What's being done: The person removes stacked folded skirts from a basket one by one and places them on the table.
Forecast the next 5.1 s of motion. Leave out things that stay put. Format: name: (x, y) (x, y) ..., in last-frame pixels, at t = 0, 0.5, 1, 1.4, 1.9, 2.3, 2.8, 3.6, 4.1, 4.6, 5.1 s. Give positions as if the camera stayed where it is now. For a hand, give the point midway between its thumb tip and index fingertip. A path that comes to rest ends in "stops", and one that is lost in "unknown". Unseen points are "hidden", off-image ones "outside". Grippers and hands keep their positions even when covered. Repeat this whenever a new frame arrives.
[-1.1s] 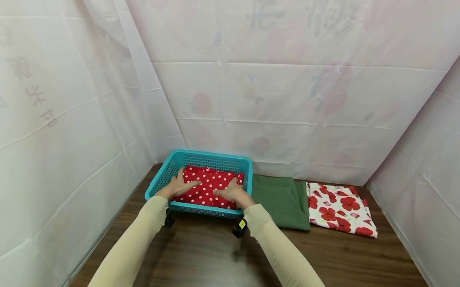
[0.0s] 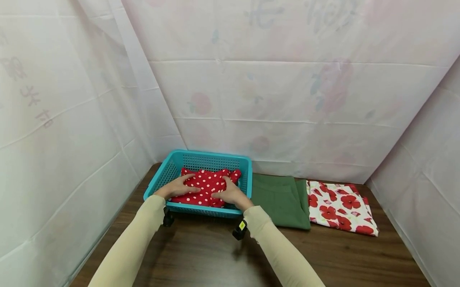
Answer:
red polka-dot skirt: (206, 188) (207, 189) (206, 187) (206, 184) (211, 180) (219, 178) (231, 181) (249, 196) (259, 206) (264, 215) (270, 224)
left hand: (190, 184) (190, 185) (188, 184) (188, 176) (191, 172) (197, 172) (211, 176) (227, 191) (237, 202) (240, 209) (247, 216)
right hand: (211, 186) (213, 191) (214, 189) (213, 179) (221, 172) (230, 171) (241, 173) (262, 188) (272, 199) (277, 207) (285, 215)

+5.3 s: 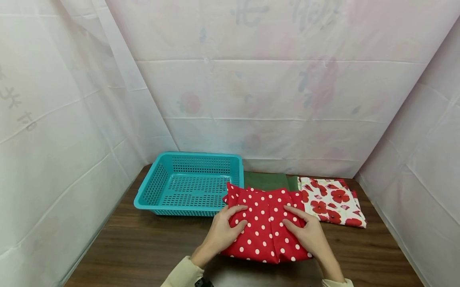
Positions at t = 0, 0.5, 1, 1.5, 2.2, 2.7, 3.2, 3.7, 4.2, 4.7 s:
red polka-dot skirt: (265, 224) (271, 234) (274, 242) (273, 250) (270, 254) stops
left hand: (242, 217) (249, 229) (254, 243) (248, 252) (241, 263) (238, 243) (238, 246) (221, 240) (196, 240) (175, 193)
right hand: (278, 214) (281, 224) (284, 232) (287, 241) (284, 249) (292, 250) (293, 254) (301, 243) (309, 228) (311, 202)

